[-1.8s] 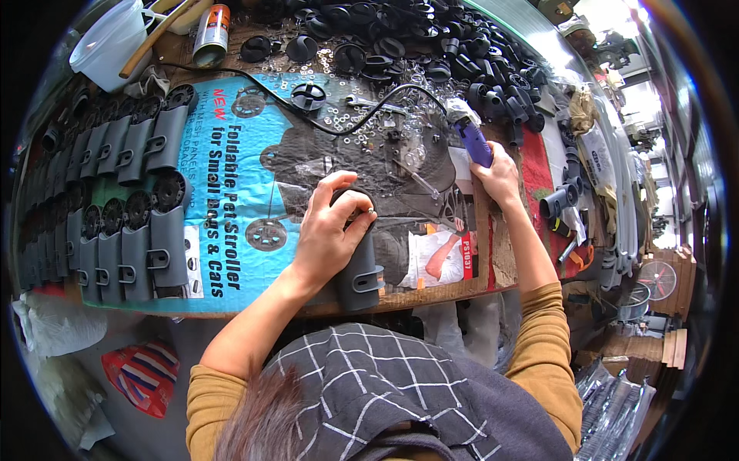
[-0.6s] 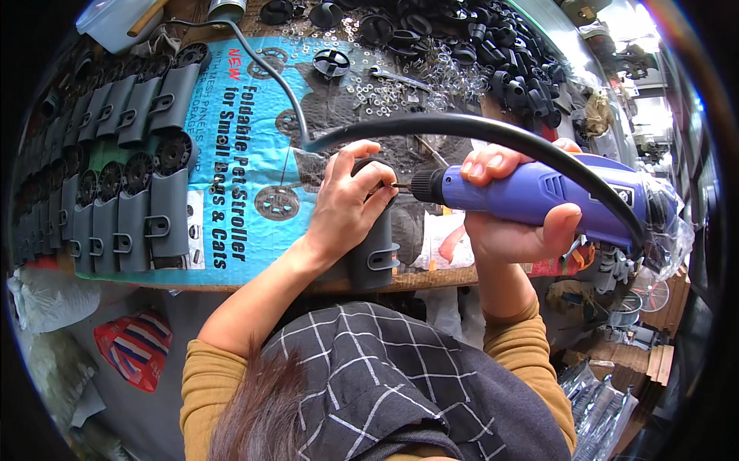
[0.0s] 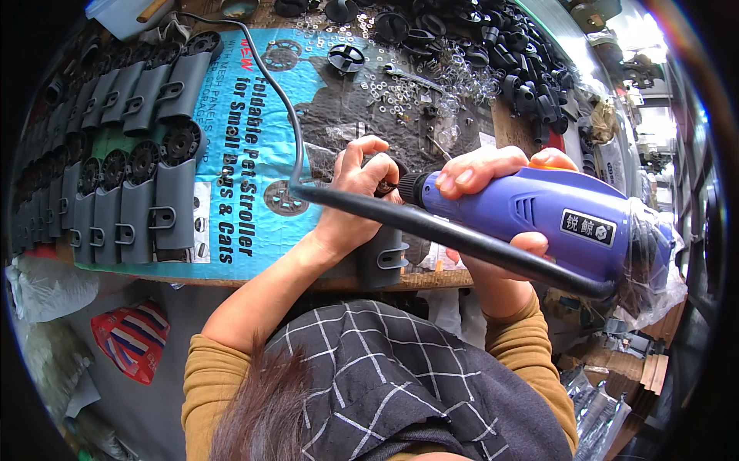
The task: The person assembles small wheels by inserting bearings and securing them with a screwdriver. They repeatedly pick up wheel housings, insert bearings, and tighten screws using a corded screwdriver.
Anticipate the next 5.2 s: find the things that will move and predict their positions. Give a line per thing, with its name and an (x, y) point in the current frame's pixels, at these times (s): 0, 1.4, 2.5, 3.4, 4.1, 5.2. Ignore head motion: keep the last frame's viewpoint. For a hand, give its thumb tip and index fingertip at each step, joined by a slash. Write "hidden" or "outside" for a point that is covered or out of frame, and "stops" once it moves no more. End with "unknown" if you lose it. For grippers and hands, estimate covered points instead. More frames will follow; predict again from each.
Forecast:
purple corded electric screwdriver: (543, 217) (533, 128) (511, 151) stops
gray plastic wheel housing: (176, 194) (176, 194) (187, 176) (392, 210) (394, 217) (403, 218)
small metal coil spring: hidden hidden hidden (437, 144) (407, 176) (407, 176)
left hand: (395, 196)/(393, 176) (394, 183)/(387, 154) (192, 180)/(172, 139) (399, 215)/(371, 142) (401, 226)/(375, 156) (418, 177)/(397, 136)
right hand: (558, 252)/(526, 142) (517, 122)/(544, 130) (564, 150)/(570, 150) (434, 151)/(441, 145) (505, 100)/(509, 104) (518, 83)/(519, 80)

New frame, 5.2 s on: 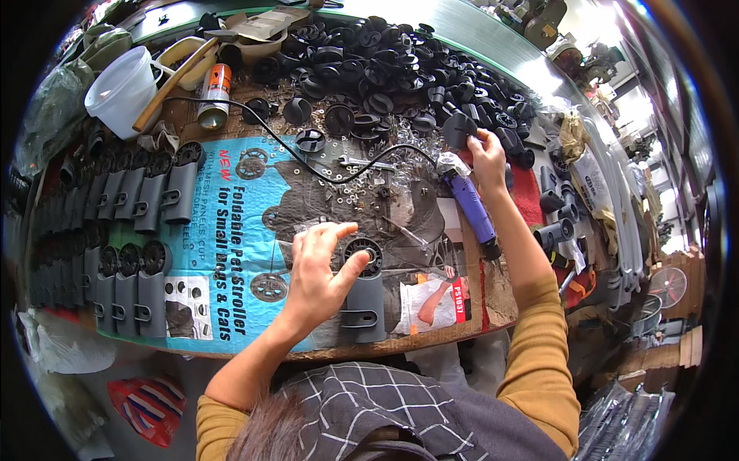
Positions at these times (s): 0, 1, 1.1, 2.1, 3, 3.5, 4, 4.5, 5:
gray plastic wheel housing: (363, 294) (364, 296) (363, 298) (373, 308) (370, 289) (352, 300) stops
black plastic joint cap: (460, 128) (370, 252) (367, 256) (389, 269) (369, 267) (343, 258) (348, 261) stops
left hand: (369, 257)/(349, 225) (367, 292)/(347, 236) (367, 293)/(347, 237) (386, 260)/(380, 260) (380, 303)/(365, 252) (364, 267)/(348, 238) (366, 272)/(344, 237) stops
right hand: (468, 136)/(470, 132) (385, 267)/(380, 238) (377, 266)/(369, 239) (386, 293)/(385, 252) (380, 299)/(384, 268) (369, 235)/(370, 231) (355, 210)/(359, 207) (363, 246)/(365, 242) (368, 228)/(370, 227)

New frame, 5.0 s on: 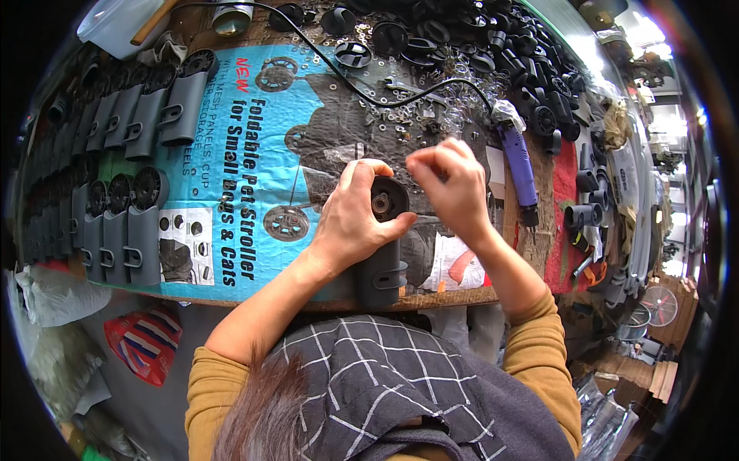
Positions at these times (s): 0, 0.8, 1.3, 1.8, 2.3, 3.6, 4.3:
purple corded electric screwdriver: (518, 165) (518, 165) (518, 165) (524, 151) (551, 194) (542, 262) (523, 246)
left hand: (409, 218)/(384, 170) (416, 211)/(389, 168) (402, 205)/(400, 187) (406, 207)/(400, 199) (406, 206)/(400, 198) (406, 212)/(397, 198) (402, 205)/(401, 167)
right hand: (413, 166)/(415, 164) (410, 131)/(417, 129) (402, 203)/(414, 199) (513, 160)/(533, 146) (566, 190)/(540, 152) (578, 353)/(560, 179) (530, 354)/(503, 161)

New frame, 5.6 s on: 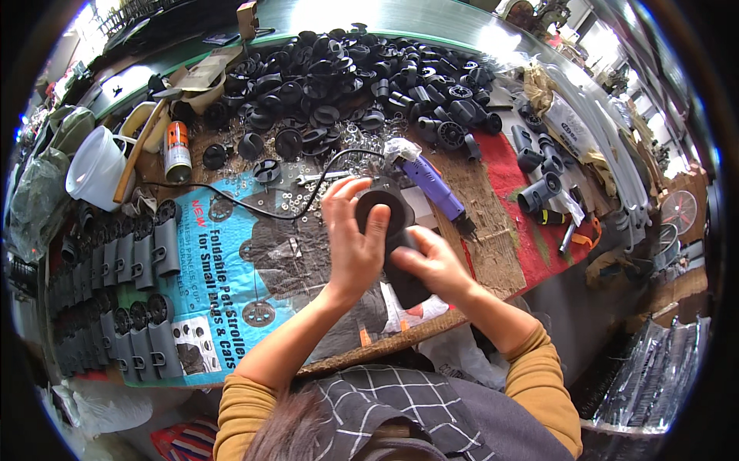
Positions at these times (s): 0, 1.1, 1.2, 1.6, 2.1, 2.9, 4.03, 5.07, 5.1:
gray plastic wheel housing: (165, 240) (330, 300) (340, 300) (342, 300) (342, 300) (341, 298) (348, 309) (354, 300) (355, 300)
black plastic joint cap: hidden hidden hidden hidden hidden hidden (454, 131) (387, 251) (383, 247)
small metal coil spring: hidden hidden (360, 182) (354, 205) (328, 207) (326, 260) (339, 270) stops
left hand: (387, 207)/(369, 185) (345, 302)/(302, 257) (357, 299)/(320, 259) (364, 215)/(351, 188) (310, 192)/(322, 198) (339, 274)/(322, 241) (342, 299)/(314, 257) (351, 302)/(319, 256) (352, 303)/(320, 256)
right hand: (395, 254)/(391, 239) (361, 178)/(365, 166) (360, 186)/(362, 173) (361, 192)/(366, 191) (340, 218)/(338, 194) (348, 259)/(338, 242) (443, 149)/(459, 116) (394, 265)/(393, 241) (390, 262)/(390, 236)

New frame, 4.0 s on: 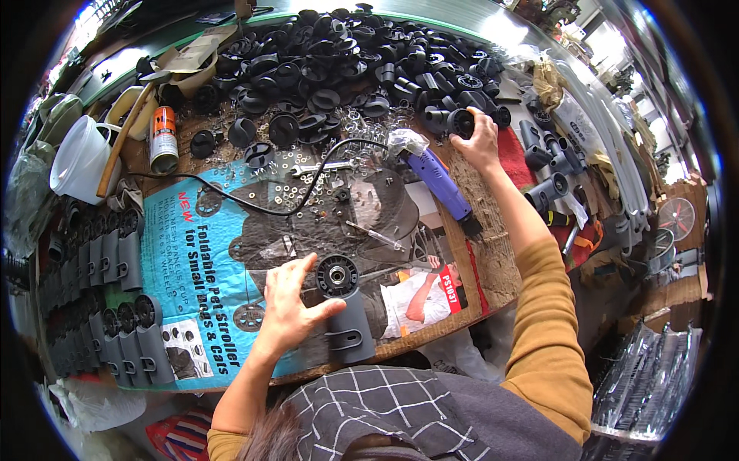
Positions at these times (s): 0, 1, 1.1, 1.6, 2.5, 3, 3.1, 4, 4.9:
gray plastic wheel housing: (345, 311) (352, 302) (353, 301) (357, 310) (373, 303) (331, 291) (321, 297) (328, 322) (328, 318)
black plastic joint cap: (462, 122) (389, 252) (385, 248) (349, 272) (366, 285) (317, 268) (306, 278) stops
left hand: (339, 303)/(310, 256) (349, 305)/(315, 254) (350, 306)/(316, 254) (340, 289)/(325, 265) (380, 327)/(351, 285) (327, 304)/(294, 253) (324, 299)/(282, 256) (327, 286)/(294, 256) (330, 285)/(296, 257)
right hand: (450, 140)/(469, 108) (396, 267)/(396, 242) (392, 265)/(394, 237) (366, 282)/(345, 261) (377, 333)/(364, 287) (334, 283)/(328, 266) (320, 301)/(316, 283) (312, 277)/(316, 272) (317, 190)/(317, 184)

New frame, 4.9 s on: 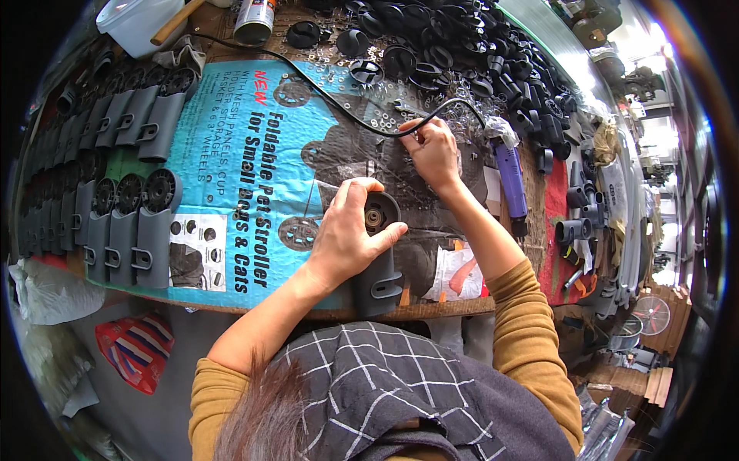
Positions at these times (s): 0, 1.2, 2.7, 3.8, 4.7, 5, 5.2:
purple corded electric screwdriver: (510, 176) (544, 180) (534, 265) (511, 228) (510, 183) stops
gray plastic wheel housing: (378, 260) (385, 258) (384, 263) (387, 262) (458, 236) (588, 195) (603, 203)
black plastic joint cap: (380, 212) (388, 208) (386, 206) (389, 206) (454, 188) (606, 187) hidden
left hand: (400, 228)/(376, 187) (402, 220)/(391, 211) (403, 224)/(393, 207) (389, 215)/(391, 184) (462, 185)/(458, 161) (392, 148)/(377, 117) (196, 160)/(179, 136)
right hand: (403, 132)/(405, 127) (528, 179)/(538, 164) (543, 303)/(519, 162) (501, 282)/(461, 152) (466, 225)/(465, 202) (595, 189)/(588, 190) (603, 190)/(599, 193)

